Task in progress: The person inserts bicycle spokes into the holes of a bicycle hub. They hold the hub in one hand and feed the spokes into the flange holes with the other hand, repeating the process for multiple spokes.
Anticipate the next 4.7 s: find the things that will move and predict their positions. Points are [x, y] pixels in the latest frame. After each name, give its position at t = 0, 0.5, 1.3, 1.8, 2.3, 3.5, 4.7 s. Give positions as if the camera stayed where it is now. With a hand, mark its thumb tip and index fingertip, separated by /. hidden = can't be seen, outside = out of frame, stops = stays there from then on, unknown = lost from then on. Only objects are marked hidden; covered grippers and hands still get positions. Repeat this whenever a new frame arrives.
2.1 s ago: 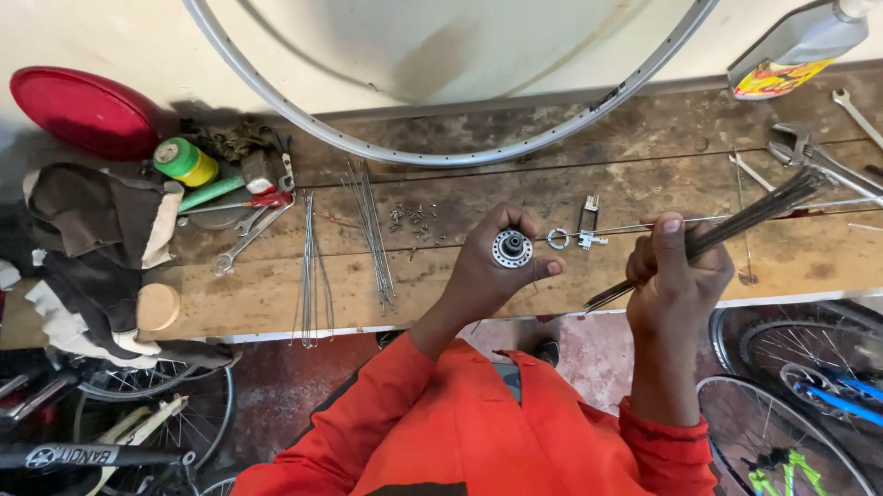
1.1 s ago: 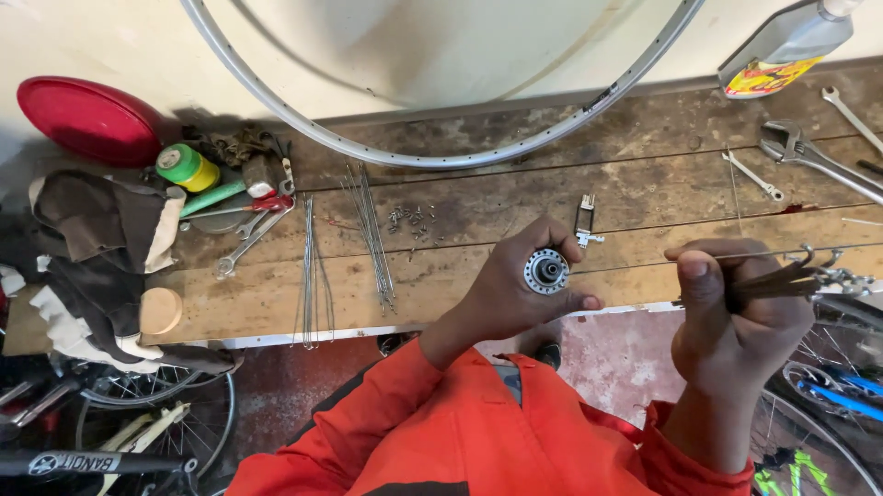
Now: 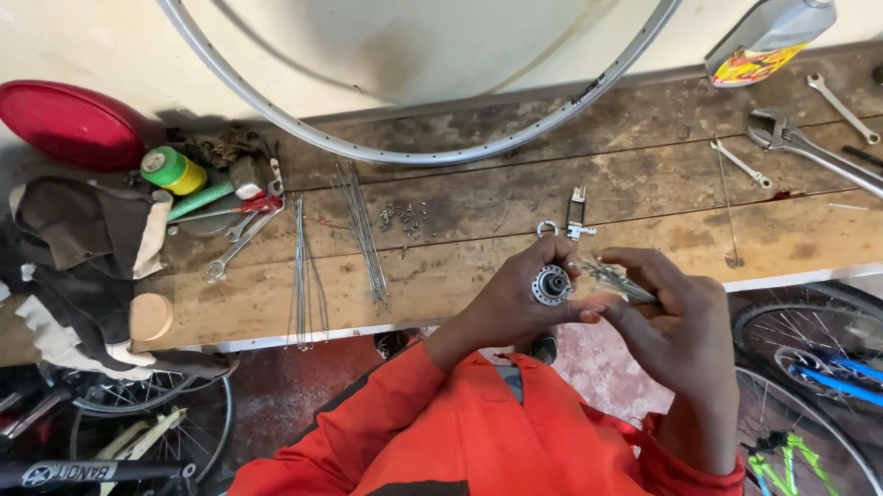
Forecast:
silver bicycle hub: [550, 285] [536, 285] [520, 278] [483, 253] [481, 237] [525, 256] [555, 267]
bundle of metal spokes: [618, 281] [736, 236] [733, 227] [745, 235] [716, 220] [743, 267] [753, 254]
single metal spoke: hidden hidden hidden [684, 243] [716, 190] [709, 256] [718, 257]
left hand: [596, 316]/[570, 276] [579, 305]/[558, 282] [558, 276]/[555, 277] [519, 251]/[518, 255] [517, 225]/[520, 230] [522, 222]/[569, 239] [564, 238]/[599, 257]
right hand: [592, 300]/[607, 260] [733, 227]/[665, 253] [826, 204]/[742, 218] [850, 231]/[774, 231] [700, 191]/[670, 191] [696, 260]/[659, 258] [667, 260]/[638, 260]

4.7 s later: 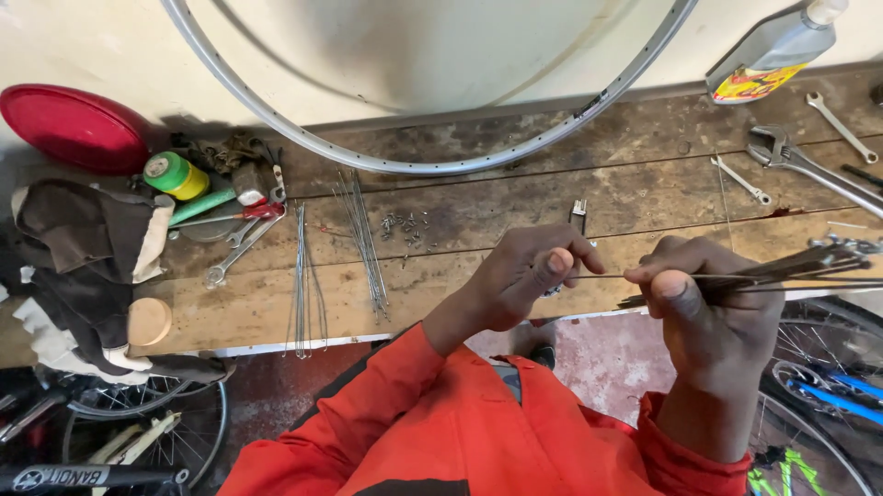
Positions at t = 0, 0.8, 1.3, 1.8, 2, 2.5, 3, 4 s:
silver bicycle hub: [555, 282] [554, 256] [535, 238] [531, 223] [518, 215] [513, 208] [508, 198] [530, 211]
bundle of metal spokes: [752, 276] [685, 249] [688, 232] [771, 233] [765, 212] [760, 195] [730, 176] [785, 232]
single metal spoke: [717, 277] [720, 248] [651, 232] [692, 230] [677, 211] [662, 186] [645, 165] [672, 202]
left hand: [564, 255]/[599, 273] [558, 215]/[596, 246] [582, 229]/[563, 249] [584, 216]/[547, 234] [572, 206]/[531, 223] [567, 197]/[526, 216] [560, 183]/[507, 204] [582, 199]/[542, 211]
right hand: [666, 279]/[638, 277] [602, 265]/[619, 286] [674, 265]/[638, 221] [755, 243]/[696, 232] [741, 210]/[714, 222] [733, 203]/[700, 213] [713, 197]/[686, 205] [745, 198]/[732, 228]

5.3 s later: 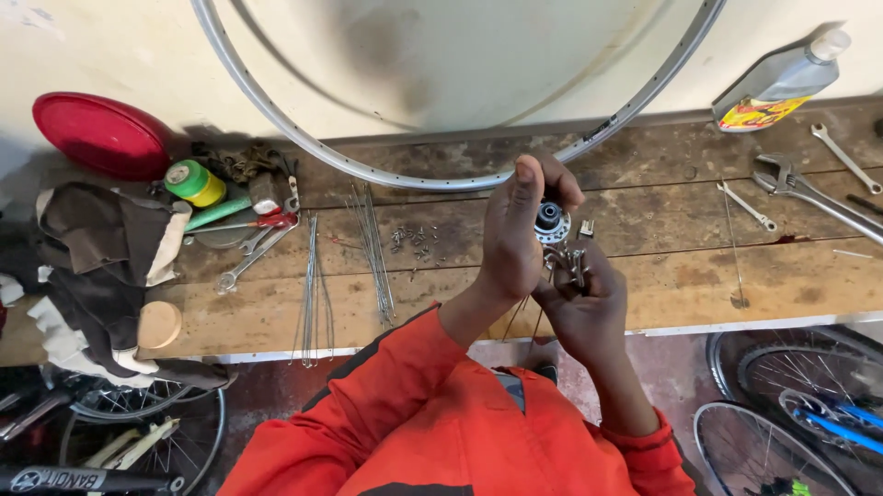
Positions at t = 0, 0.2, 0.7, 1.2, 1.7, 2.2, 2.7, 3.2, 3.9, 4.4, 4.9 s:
silver bicycle hub: [549, 222] [555, 229] [593, 224] [602, 241] [556, 253] [557, 278] [606, 332] [618, 349] [626, 331] [638, 328] [620, 331]
bundle of metal spokes: [573, 271] [582, 263] [623, 263] [612, 283] [554, 321] [575, 360] [675, 367] [675, 366] [676, 352] [703, 358] [680, 346]
left hand: [517, 161]/[578, 197] [534, 167]/[590, 204] [543, 217]/[540, 226] [568, 229]/[587, 296] [519, 235]/[536, 282] [540, 269]/[549, 301] [597, 322]/[601, 342] [613, 357]/[595, 383] [606, 341]/[606, 353] [593, 344]/[582, 345] [617, 349]/[608, 339]
right hand: [530, 279]/[556, 263] [536, 280]/[551, 280] [578, 248]/[580, 253] [592, 274]/[600, 270] [532, 300]/[544, 274] [552, 328]/[591, 300] [637, 348]/[619, 348] [643, 348]/[613, 377] [650, 337]/[623, 362] [681, 341]/[652, 365] [641, 337]/[630, 359]

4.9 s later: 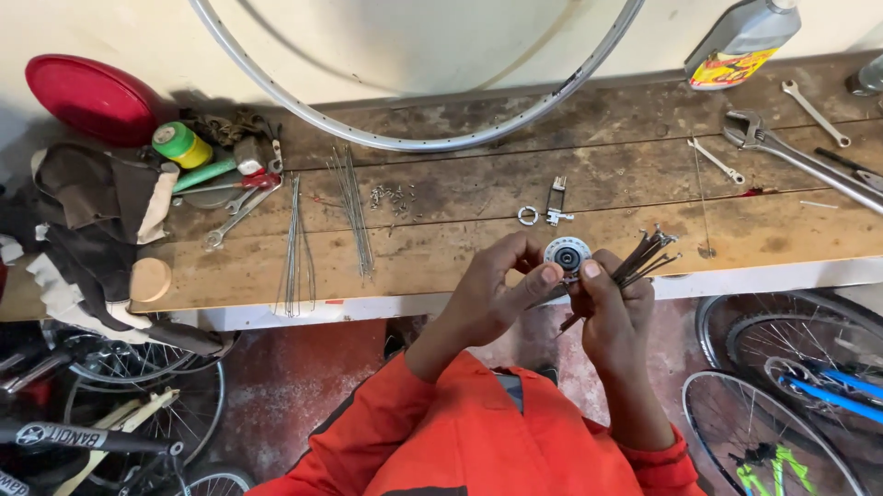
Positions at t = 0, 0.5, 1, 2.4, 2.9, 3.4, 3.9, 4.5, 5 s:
silver bicycle hub: [566, 259] [558, 259] [550, 251] [517, 214] [528, 244] [498, 224] [479, 203] [496, 209] [504, 218]
bundle of metal spokes: [624, 273] [613, 266] [607, 265] [673, 235] [717, 228] [735, 241] [693, 249] [740, 281] [760, 316]
single metal spoke: hidden hidden hidden hidden hidden [655, 248] [685, 200] [705, 237] [705, 256]
left hand: [556, 268]/[553, 266] [577, 298]/[548, 265] [557, 274]/[541, 263] [528, 243]/[542, 236] [542, 274]/[543, 280] [514, 246]/[510, 256] [494, 223]/[499, 233] [486, 219]/[527, 221] [485, 220]/[534, 232]
right hand: [588, 266]/[579, 290] [582, 260]/[573, 278] [587, 243]/[569, 259] [684, 200]/[651, 211] [759, 190]/[727, 215] [801, 222]/[756, 234] [710, 216]/[668, 221] [696, 234]/[684, 235] [700, 256]/[693, 250]

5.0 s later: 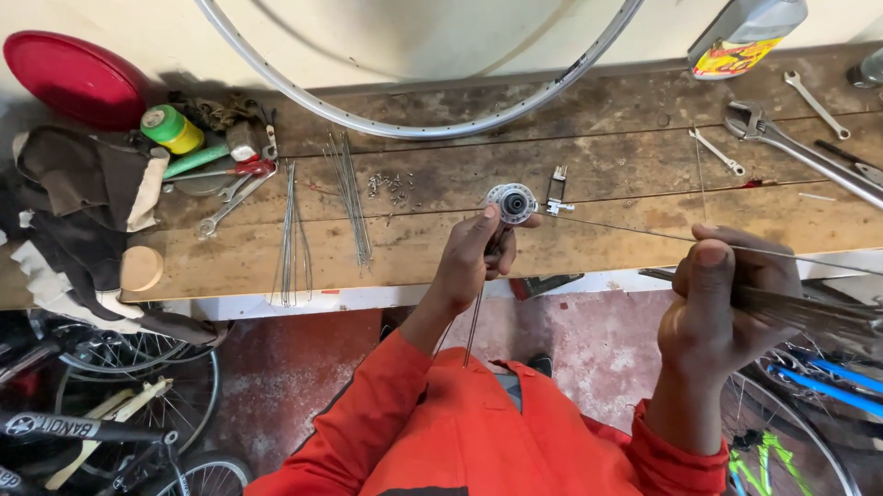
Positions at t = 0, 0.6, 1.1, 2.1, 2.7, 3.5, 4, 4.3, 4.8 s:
silver bicycle hub: [510, 204] [518, 210] [533, 223] [547, 245] [541, 244] [561, 255] [541, 233] [542, 236] [544, 229]
bundle of metal spokes: [773, 304] [769, 324] [762, 328] [640, 309] [636, 270] [614, 283] [736, 275] [735, 274] [742, 282]
single metal spoke: [717, 244] [708, 254] [701, 253] [618, 263] hidden hidden hidden hidden hidden
left hand: [492, 206]/[540, 219] [508, 213]/[513, 266] [520, 222]/[514, 267] [534, 237]/[536, 279] [524, 234]/[534, 276] [545, 244]/[556, 285] [552, 270]/[544, 268] [553, 276]/[549, 271] [556, 276]/[554, 261]
right hand: [714, 244]/[705, 238] [703, 249]/[701, 243] [690, 250]/[687, 245] [600, 265]/[601, 257] [587, 265]/[596, 252] [570, 279]/[575, 272] [820, 251]/[755, 267] [810, 250]/[747, 260] [827, 260]/[765, 272]

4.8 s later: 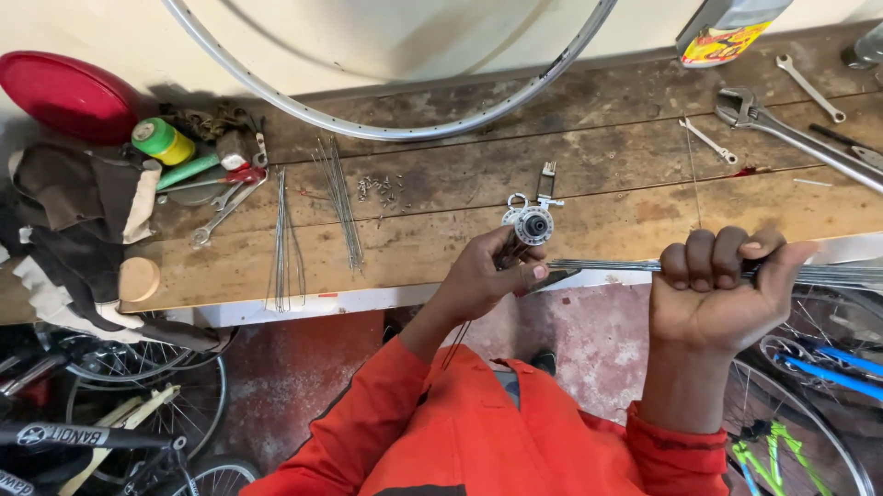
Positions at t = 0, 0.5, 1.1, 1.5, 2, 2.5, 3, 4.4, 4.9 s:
silver bicycle hub: [528, 225] [539, 233] [400, 218] [402, 217] [425, 210] [453, 194] [526, 185] [499, 130] [487, 144]
bundle of metal spokes: [724, 271] [764, 281] [698, 267] [685, 252] [703, 275] [698, 272] [827, 216] [754, 190] [751, 203]
single metal spoke: hidden hidden [583, 259] [589, 241] [623, 259] [632, 231] [744, 191] [688, 172] [690, 182]
left hand: [542, 271]/[540, 256] [562, 277]/[554, 266] [431, 258]/[420, 245] [433, 254]/[421, 244] [457, 249]/[446, 242] [476, 235]/[471, 235] [542, 217]/[527, 235] [510, 162]/[484, 180] [500, 176]/[476, 192]
right hand: [808, 246]/[746, 261] [853, 252]/[781, 279] [783, 257]/[727, 262] [762, 252]/[720, 248] [790, 261]/[706, 248] [730, 231]/[693, 229] outside/[871, 192] [838, 156]/[795, 173] [826, 185]/[793, 188]

